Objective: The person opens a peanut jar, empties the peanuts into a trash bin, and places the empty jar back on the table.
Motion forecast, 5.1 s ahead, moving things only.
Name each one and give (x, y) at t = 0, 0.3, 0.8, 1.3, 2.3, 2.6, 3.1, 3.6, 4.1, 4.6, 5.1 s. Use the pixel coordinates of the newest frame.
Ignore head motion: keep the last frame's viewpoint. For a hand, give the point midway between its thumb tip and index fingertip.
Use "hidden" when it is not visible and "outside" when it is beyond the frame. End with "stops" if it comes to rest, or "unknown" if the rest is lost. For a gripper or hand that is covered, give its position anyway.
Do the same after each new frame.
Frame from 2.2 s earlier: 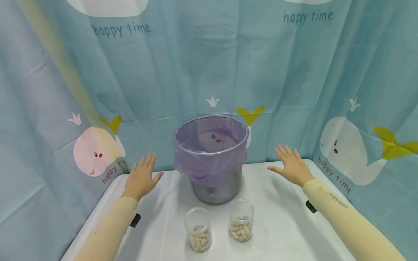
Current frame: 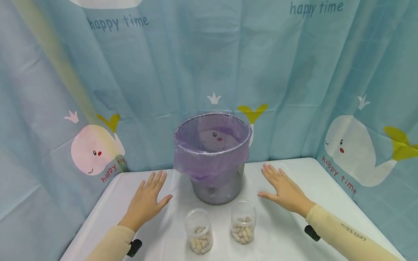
left hand: (163, 186) (166, 188) (167, 194) (167, 200) (169, 215) (171, 219) (174, 225) (173, 230) (179, 235) (180, 237) (181, 239)
right hand: (257, 182) (256, 184) (253, 189) (248, 195) (236, 211) (232, 215) (223, 218) (210, 224) (203, 225) (198, 225) (197, 223)

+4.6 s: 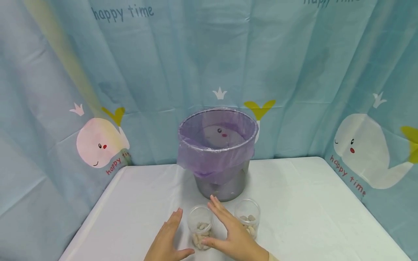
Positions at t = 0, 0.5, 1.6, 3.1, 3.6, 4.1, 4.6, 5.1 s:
clear plastic peanut jar: (201, 230) (201, 230) (201, 230) (203, 230) (203, 230) (204, 229) (207, 223) (210, 216)
clear plastic jar lid: (200, 218) (200, 218) (200, 218) (202, 219) (201, 219) (203, 218) (208, 213) (215, 206)
left hand: (183, 233) (184, 235) (193, 234) (199, 235) (200, 235) (200, 235) (202, 228) (204, 221)
right hand: (201, 223) (200, 220) (201, 219) (199, 221) (199, 221) (201, 220) (206, 215) (212, 208)

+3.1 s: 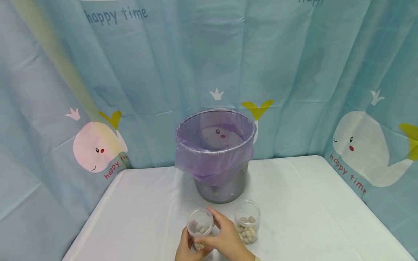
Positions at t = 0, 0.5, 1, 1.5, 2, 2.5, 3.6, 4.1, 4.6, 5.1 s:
clear plastic peanut jar: (202, 233) (202, 234) (203, 233) (206, 227) (209, 220) (211, 215) (213, 210) (215, 209) (217, 207) (218, 207)
clear plastic jar lid: (201, 223) (200, 223) (202, 222) (207, 216) (213, 209) (218, 205) (225, 200) (227, 200) (230, 199) (231, 199)
left hand: (199, 238) (199, 239) (200, 238) (202, 231) (204, 224) (205, 219) (204, 213) (205, 212) (207, 211) (209, 212)
right hand: (198, 224) (198, 224) (200, 224) (205, 219) (211, 210) (218, 206) (224, 202) stops

